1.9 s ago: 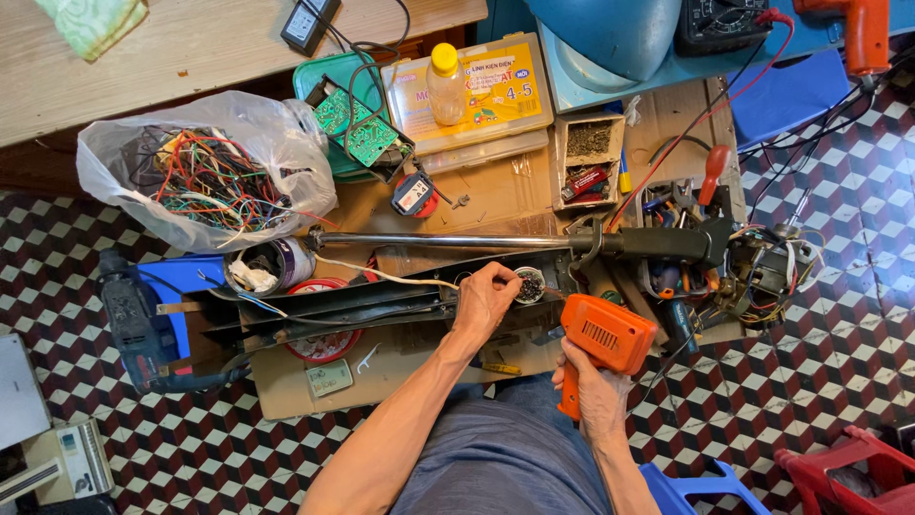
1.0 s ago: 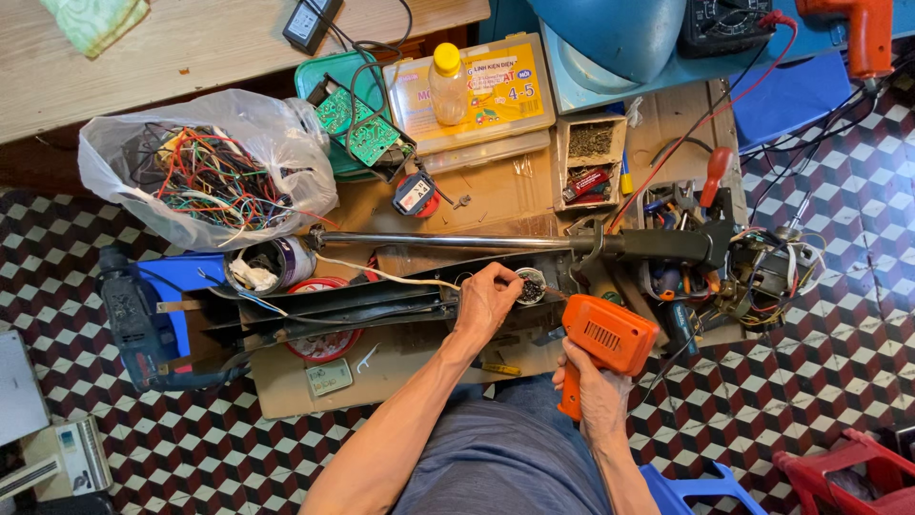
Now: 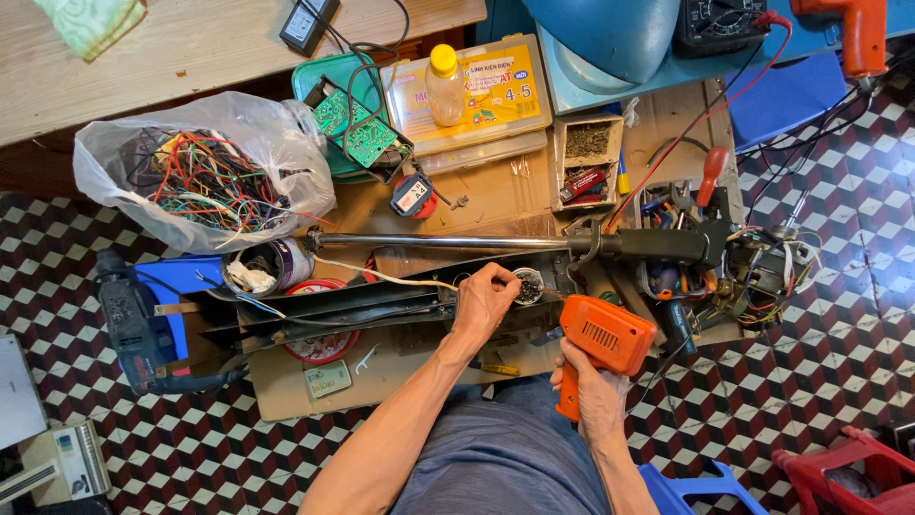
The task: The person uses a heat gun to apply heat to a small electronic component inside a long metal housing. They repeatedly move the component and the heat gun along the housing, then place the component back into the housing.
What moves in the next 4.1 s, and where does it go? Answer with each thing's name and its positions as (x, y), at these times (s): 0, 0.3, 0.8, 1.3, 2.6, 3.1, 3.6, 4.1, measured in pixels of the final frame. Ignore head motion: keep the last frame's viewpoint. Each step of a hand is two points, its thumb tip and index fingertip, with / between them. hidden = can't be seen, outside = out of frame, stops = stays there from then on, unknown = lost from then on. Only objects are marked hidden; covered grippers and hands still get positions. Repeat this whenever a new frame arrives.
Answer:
orange soldering gun: (602, 339) (602, 339) (603, 338) (604, 338) (612, 345) (611, 345) (623, 357) (632, 362)
left hand: (517, 281)/(512, 281) (516, 281)/(512, 282) (517, 282)/(513, 282) (517, 282)/(512, 281) (505, 287)/(500, 284) (504, 289)/(503, 282) (487, 284)/(488, 281) (518, 311)/(510, 300)
right hand: (566, 342)/(567, 340) (568, 343)/(568, 339) (568, 342)/(567, 340) (569, 342)/(569, 339) (575, 350)/(573, 346) (577, 350)/(574, 345) (585, 358)/(578, 360) (594, 363)/(590, 359)

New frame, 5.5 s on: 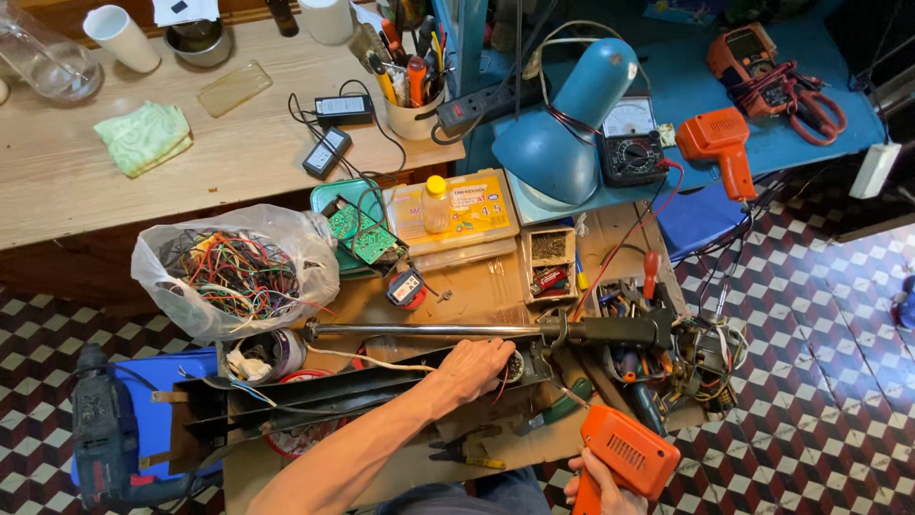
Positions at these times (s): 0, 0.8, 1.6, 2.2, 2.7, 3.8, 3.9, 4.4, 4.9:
orange soldering gun: (625, 454) (673, 441) (689, 471) (678, 462) (674, 494) (641, 475) (641, 471) (633, 478) (630, 484)
small round flux tin: (510, 368) (484, 224) (489, 238) stops
small rectangular switch component: (484, 381) (484, 381) (521, 370) (502, 382) (513, 381) (494, 393) (494, 393) (512, 387) hidden
thin red wire: (486, 432) (486, 432) hidden hidden hidden (521, 410) hidden hidden hidden
left hand: (494, 380)/(505, 353) (480, 240)/(474, 221) (527, 385)/(514, 384) (482, 384)/(487, 377) (506, 378)/(503, 372) (518, 423)/(518, 419) (517, 417)/(515, 409) (517, 380)/(513, 374) (522, 388)/(519, 381)
right hand: (587, 465)/(588, 444) (631, 443)/(630, 439) (643, 470)/(640, 459) (640, 471)/(635, 459) (628, 493)/(626, 479) (601, 477)/(600, 464) (600, 474)/(599, 464) (594, 482)/(593, 474) (593, 490)/(591, 482)

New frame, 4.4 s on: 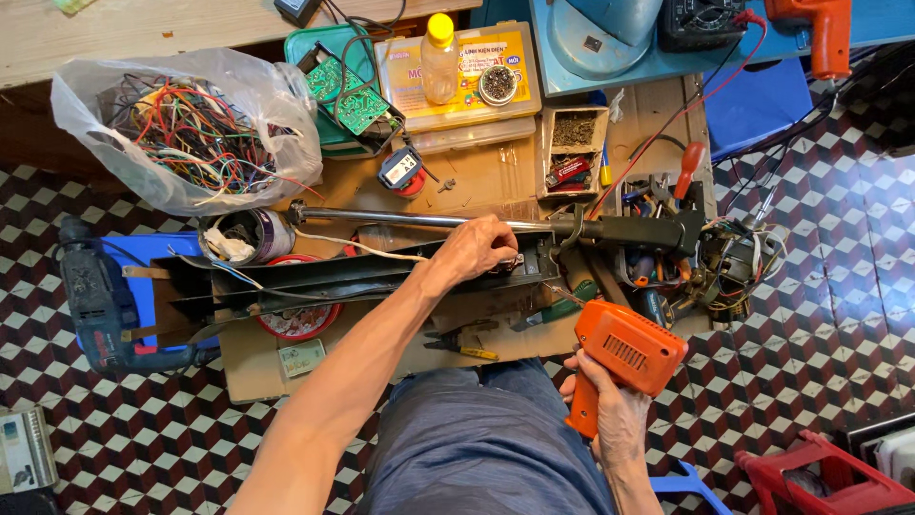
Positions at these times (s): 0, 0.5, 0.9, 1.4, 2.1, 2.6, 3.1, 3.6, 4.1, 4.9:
orange soldering gun: (626, 352) (621, 357) (619, 359) (617, 361) (616, 362) (600, 353) (598, 353) (593, 343) stops
left hand: (513, 254)/(508, 248) (516, 263)/(514, 255) (515, 257)/(516, 253) (517, 262)/(517, 253) (514, 266)/(512, 257) (526, 251)/(519, 251) (500, 254)/(518, 248) (484, 258)/(490, 245) (495, 263)/(492, 248) (509, 259)/(508, 251)
right hand: (585, 354)/(583, 347) (582, 362)/(580, 354) (579, 364)/(577, 358) (579, 364)/(577, 358) (576, 365)/(575, 359) (561, 361)/(571, 349) (558, 359)/(565, 352) (554, 354)/(562, 345) stops

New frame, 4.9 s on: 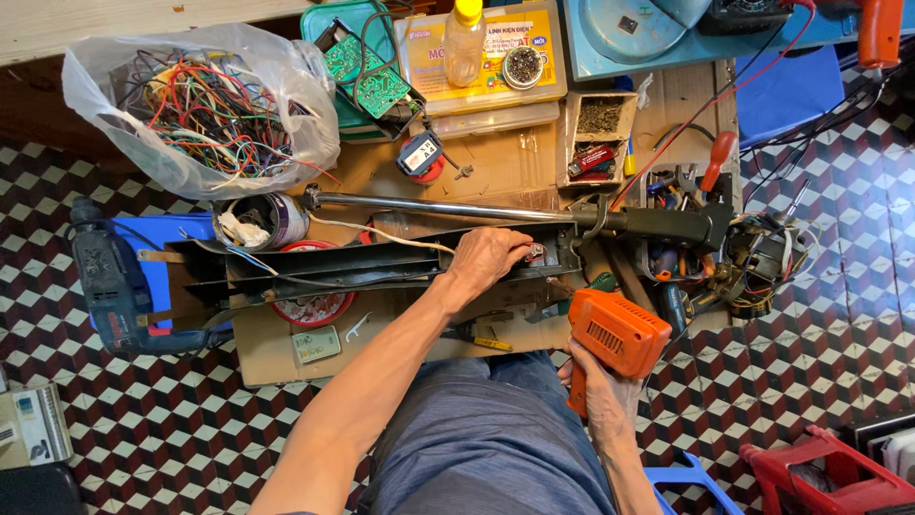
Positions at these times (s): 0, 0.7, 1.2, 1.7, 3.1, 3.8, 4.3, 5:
orange soldering gun: (616, 338) (612, 335) (619, 338) (631, 335) (637, 343) (639, 343) (641, 347) (669, 283)
thin red wire: hidden hidden hidden hidden (541, 285) hidden hidden (532, 266)
left hand: (528, 250)/(527, 241) (499, 256)/(525, 230) (511, 269)/(519, 256) (519, 280)/(519, 270) (528, 308)/(529, 299) (521, 253)/(527, 252) (531, 234)/(532, 234) (540, 276)/(532, 286)
right hand: (574, 345)/(580, 337) (571, 342)/(573, 338) (577, 345)/(589, 329) (587, 340)/(588, 332) (594, 344)/(615, 326) (597, 345)/(609, 327) (599, 349)/(597, 342) (633, 306)/(630, 290)

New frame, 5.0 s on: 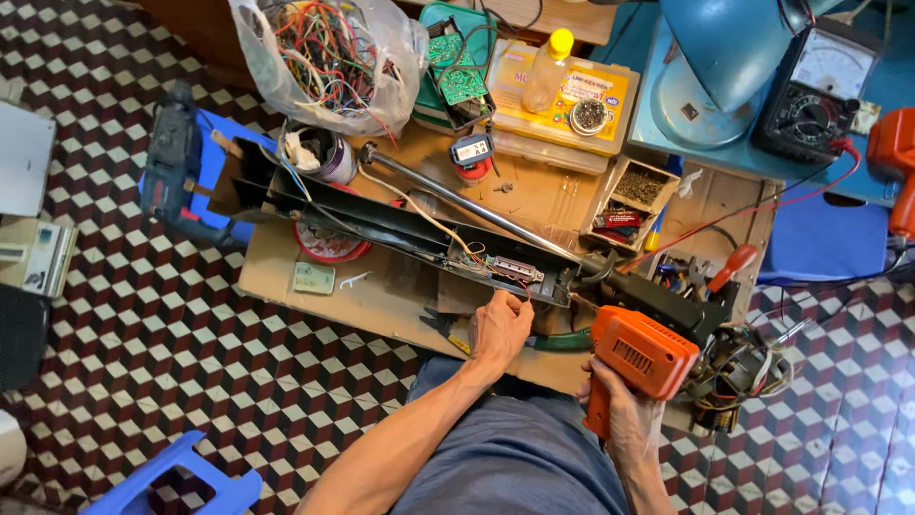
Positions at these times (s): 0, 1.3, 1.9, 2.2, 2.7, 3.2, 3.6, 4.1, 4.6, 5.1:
orange soldering gun: (640, 356) (643, 316) (640, 311) (638, 309) (635, 312) (636, 312) (640, 314) (638, 315) (637, 312) (639, 303)
left hand: (529, 302)/(518, 309) (524, 307)/(515, 318) (546, 308)/(538, 309) (546, 310)/(537, 314) (547, 306)/(539, 313) (547, 307)/(539, 312) (544, 305)/(537, 312) (545, 305)/(538, 310) (542, 302)/(535, 307) (545, 302)/(538, 301)
right hand: (597, 362)/(603, 349) (611, 337)/(608, 335) (608, 331)/(605, 331) (609, 331)/(606, 329) (605, 332)/(602, 334) (605, 333)/(602, 334) (608, 334)/(604, 335) (608, 335)/(604, 333) (608, 335)/(607, 333) (612, 326)/(609, 325)

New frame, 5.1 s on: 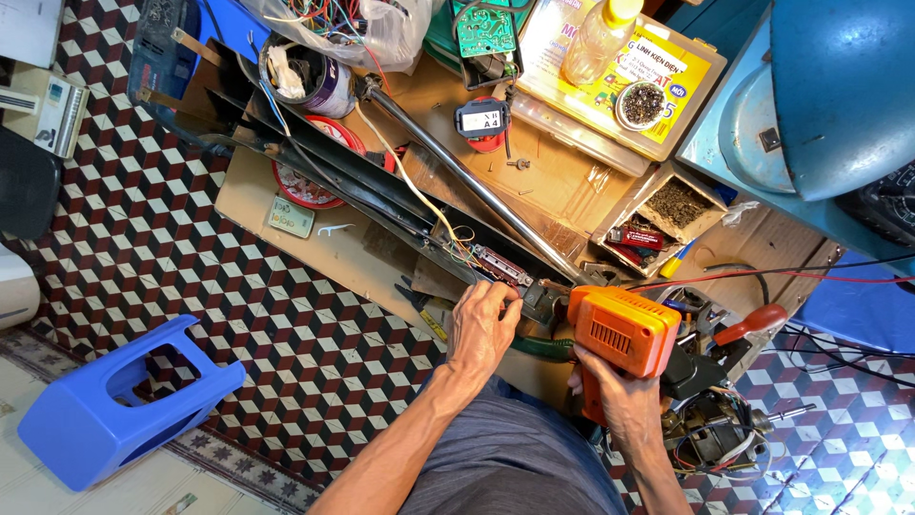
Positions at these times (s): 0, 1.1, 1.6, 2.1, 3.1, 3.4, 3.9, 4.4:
left hand: (518, 305)/(510, 301) (511, 329)/(519, 293) (517, 319)/(523, 300) (512, 319)/(520, 300) (521, 320)/(518, 291) stops

